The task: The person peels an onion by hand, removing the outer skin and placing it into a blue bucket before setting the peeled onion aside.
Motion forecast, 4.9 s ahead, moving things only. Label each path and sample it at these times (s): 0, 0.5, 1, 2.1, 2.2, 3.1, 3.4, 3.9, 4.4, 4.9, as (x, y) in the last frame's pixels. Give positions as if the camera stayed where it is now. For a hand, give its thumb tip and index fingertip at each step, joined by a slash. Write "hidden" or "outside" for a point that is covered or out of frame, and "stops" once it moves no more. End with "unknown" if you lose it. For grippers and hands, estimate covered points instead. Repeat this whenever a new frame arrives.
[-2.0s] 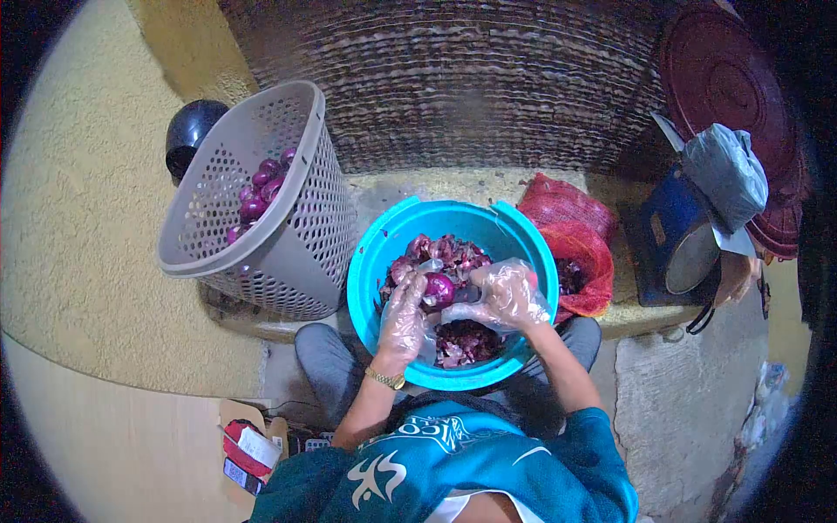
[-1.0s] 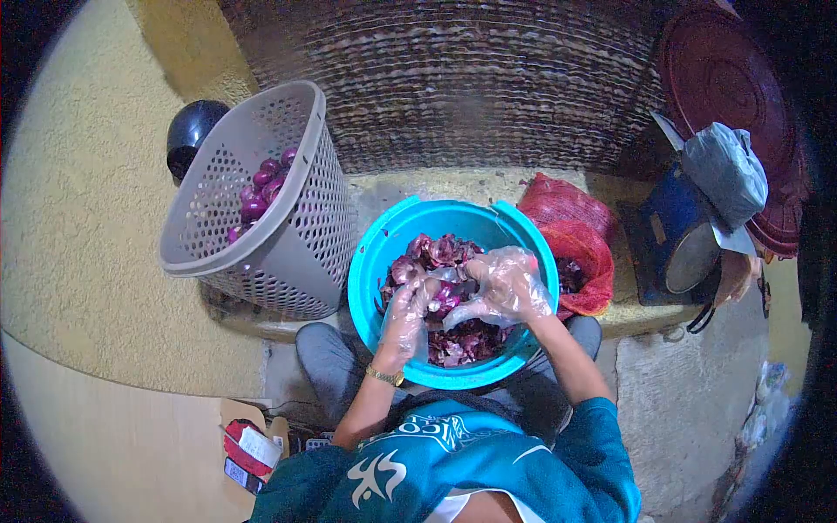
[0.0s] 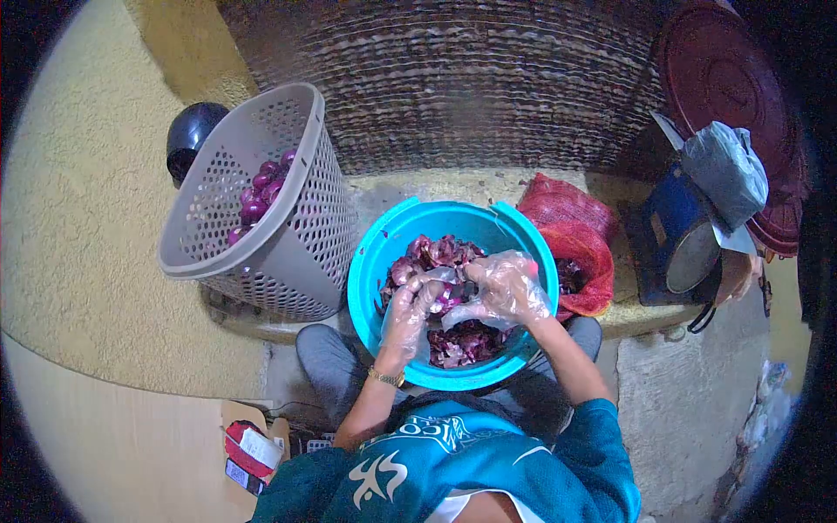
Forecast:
red onion: (442, 295) (442, 296) (442, 292) (443, 292) (443, 292) (430, 291) (436, 291) (435, 290) (424, 289) (437, 290)
left hand: (438, 285)/(446, 280) (439, 285)/(445, 279) (438, 285)/(444, 274) (435, 283)/(440, 274) (435, 282)/(439, 272) (410, 277)/(424, 265) (418, 282)/(429, 268) (416, 283)/(425, 269) (406, 282)/(414, 268) (420, 284)/(433, 269)
right hand: (455, 317)/(483, 283) (450, 320)/(482, 288) (450, 309)/(475, 290) (451, 309)/(484, 285) (450, 310)/(481, 286) (458, 311)/(478, 281) (453, 314)/(479, 280) (459, 284)/(482, 279) (463, 300)/(495, 280) (443, 309)/(469, 276)

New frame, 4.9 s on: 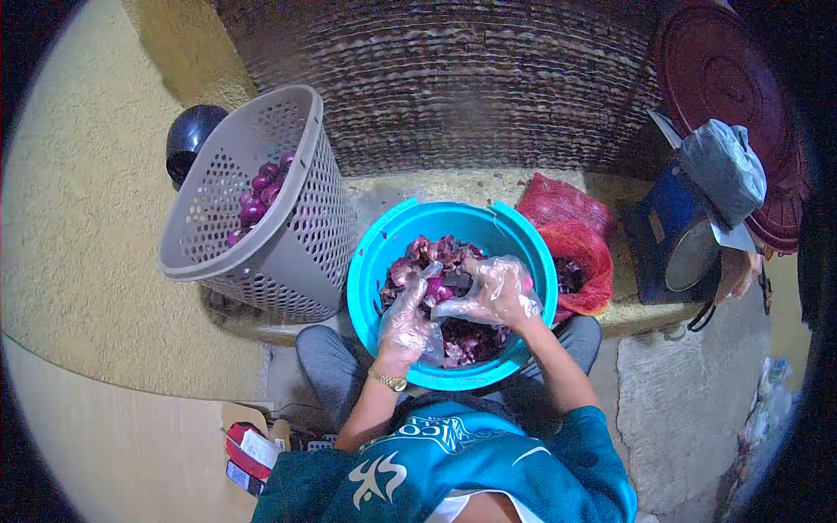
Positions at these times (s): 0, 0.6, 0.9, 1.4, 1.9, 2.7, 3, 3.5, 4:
small knife with a pink handle: (466, 281) (465, 289) (468, 282) (468, 284) (466, 305) (466, 286) (465, 302) (470, 289) (463, 285)
right hand: (441, 310)/(467, 277) (441, 303)/(477, 294) (444, 301)/(471, 280) (445, 292)/(471, 283) (448, 322)/(474, 309) (442, 300)/(472, 289) (447, 316)/(472, 300) (450, 312)/(480, 285) (437, 311)/(468, 280)

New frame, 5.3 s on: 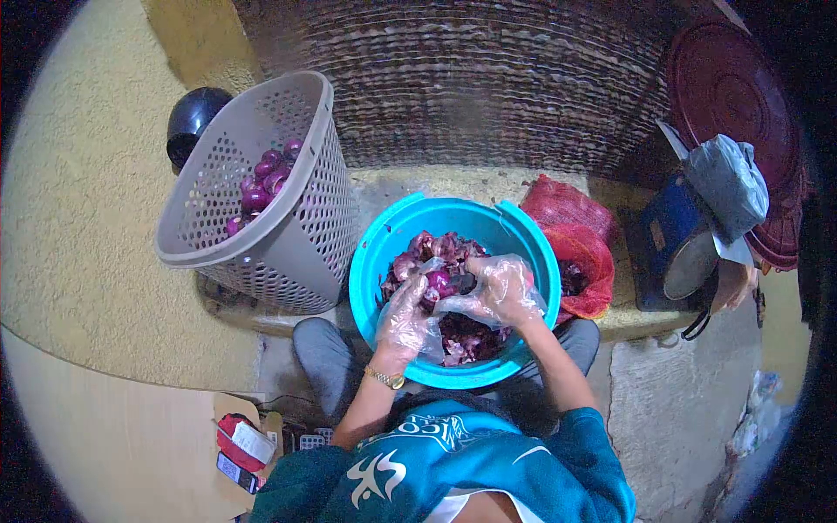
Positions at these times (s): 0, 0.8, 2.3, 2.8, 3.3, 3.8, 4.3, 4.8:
left hand: (421, 283)/(430, 267) (410, 280)/(420, 264) (411, 282)/(425, 271) (418, 282)/(435, 274) (417, 285)/(435, 276) (421, 291)/(441, 276) (425, 292)/(441, 278) (417, 291)/(439, 283)
right hand: (444, 308)/(479, 283) (459, 307)/(484, 284) (455, 310)/(490, 291) (446, 313)/(480, 284) (444, 314)/(474, 284) (444, 318)/(476, 284) (446, 322)/(477, 285) (450, 320)/(460, 282)

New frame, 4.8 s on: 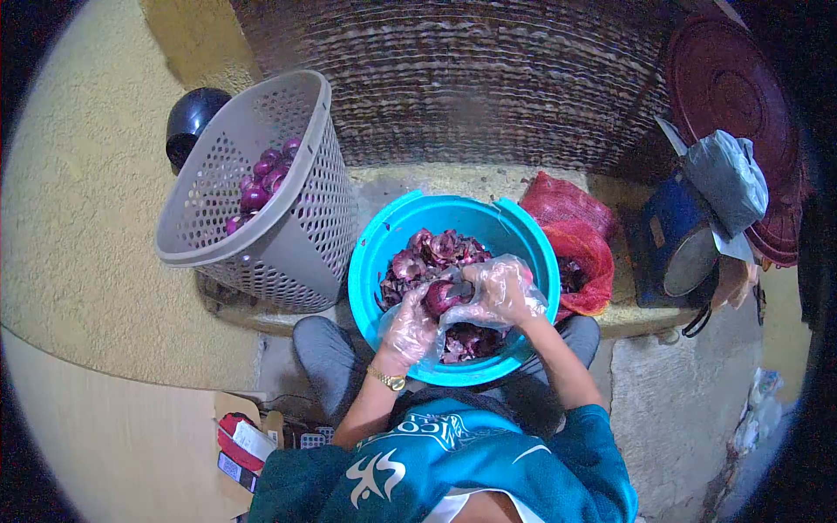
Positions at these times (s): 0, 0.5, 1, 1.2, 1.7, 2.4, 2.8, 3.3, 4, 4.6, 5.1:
red onion: (443, 297) (442, 293) (438, 292) (440, 293) (440, 292) (429, 290) (439, 290) (437, 291) (421, 286) stops
small knife with a pink handle: (468, 289) (468, 292) (471, 284) (470, 284) (468, 290) (470, 307) (467, 283) (466, 290) (485, 296) (478, 289) (473, 287)
left hand: (416, 289)/(437, 280) (431, 292)/(441, 275) (421, 281)/(436, 267) (424, 286)/(437, 268) (424, 283)/(442, 266) (408, 277)/(422, 264) (423, 285)/(432, 270) (422, 283)/(435, 271) (403, 279)/(417, 263) (401, 276)/(414, 266) (395, 278)/(421, 269)
right hand: (449, 317)/(459, 279) (449, 311)/(469, 286) (450, 307)/(481, 283) (449, 307)/(479, 284) (452, 302)/(461, 284) (454, 330)/(485, 310) (441, 308)/(474, 285) (448, 301)/(468, 290) (466, 309)/(491, 297) (479, 289)/(492, 280) (477, 281)/(480, 268)

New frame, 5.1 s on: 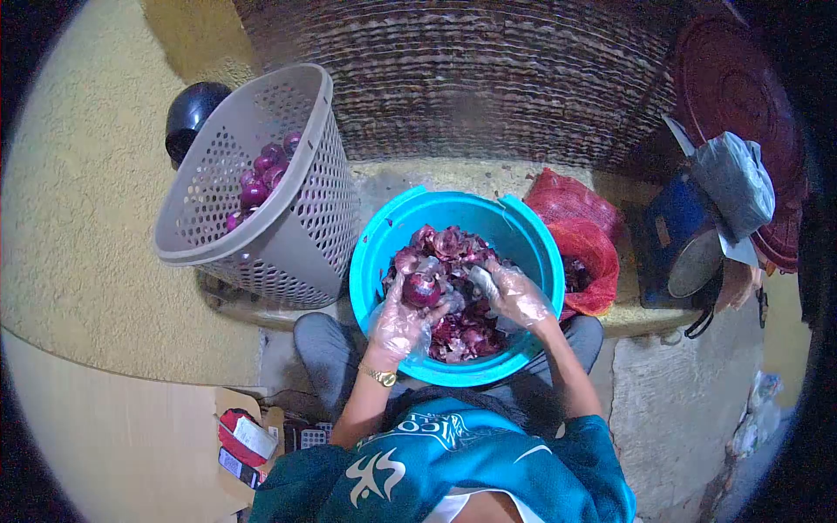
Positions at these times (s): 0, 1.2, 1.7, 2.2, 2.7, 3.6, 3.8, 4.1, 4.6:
left hand: (397, 276)/(423, 268) (400, 274)/(422, 262) (409, 275)/(442, 274) (413, 276)/(436, 268) (413, 279)/(432, 268) (435, 307)/(424, 265) (440, 312)/(424, 265) stops
right hand: (481, 281)/(484, 267) (449, 321)/(477, 289) (445, 323)/(472, 289) (445, 323)/(476, 292) (442, 315)/(473, 286) (447, 310)/(473, 286) (453, 310)/(477, 290) (456, 312)/(481, 290) (454, 312)/(475, 286)

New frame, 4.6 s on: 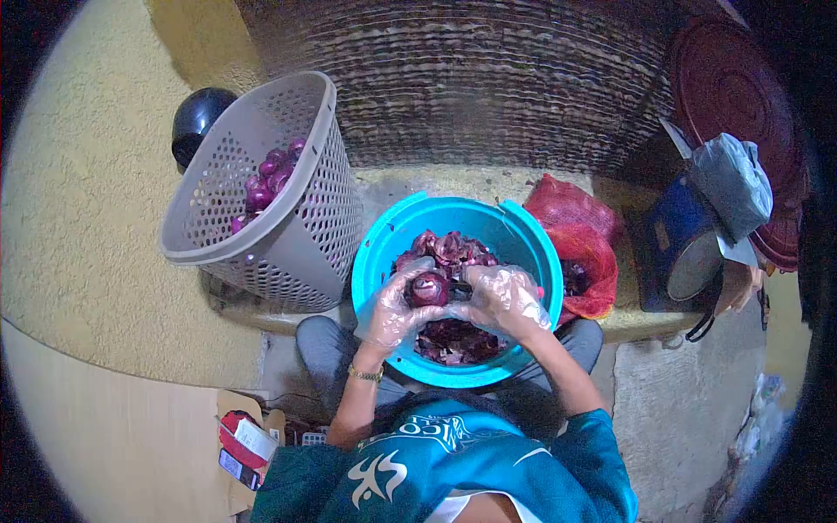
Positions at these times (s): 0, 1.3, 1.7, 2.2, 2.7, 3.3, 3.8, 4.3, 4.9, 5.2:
red onion: (428, 290) (426, 276) (421, 271) (416, 274) (415, 276) (412, 274) (411, 273) (414, 268) (416, 274) (418, 274)
small knife with a pink handle: (467, 289) (462, 281) (458, 279) (462, 278) (453, 277) (450, 276) (451, 275) (451, 273) (461, 277) (460, 278)
left hand: (442, 312)/(429, 268) (435, 297)/(428, 256) (410, 287)/(424, 259) (432, 289)/(413, 254) (435, 294)/(409, 256) (435, 292)/(405, 257) (426, 288)/(402, 254) (405, 276)/(417, 257) (414, 287)/(414, 252) (422, 295)/(411, 251)
right hand: (453, 312)/(473, 287) (451, 297)/(471, 281) (437, 297)/(459, 279) (449, 295)/(471, 278) (444, 296)/(465, 275) (445, 297)/(454, 263) (447, 294)/(455, 265) (438, 290)/(458, 274) stops

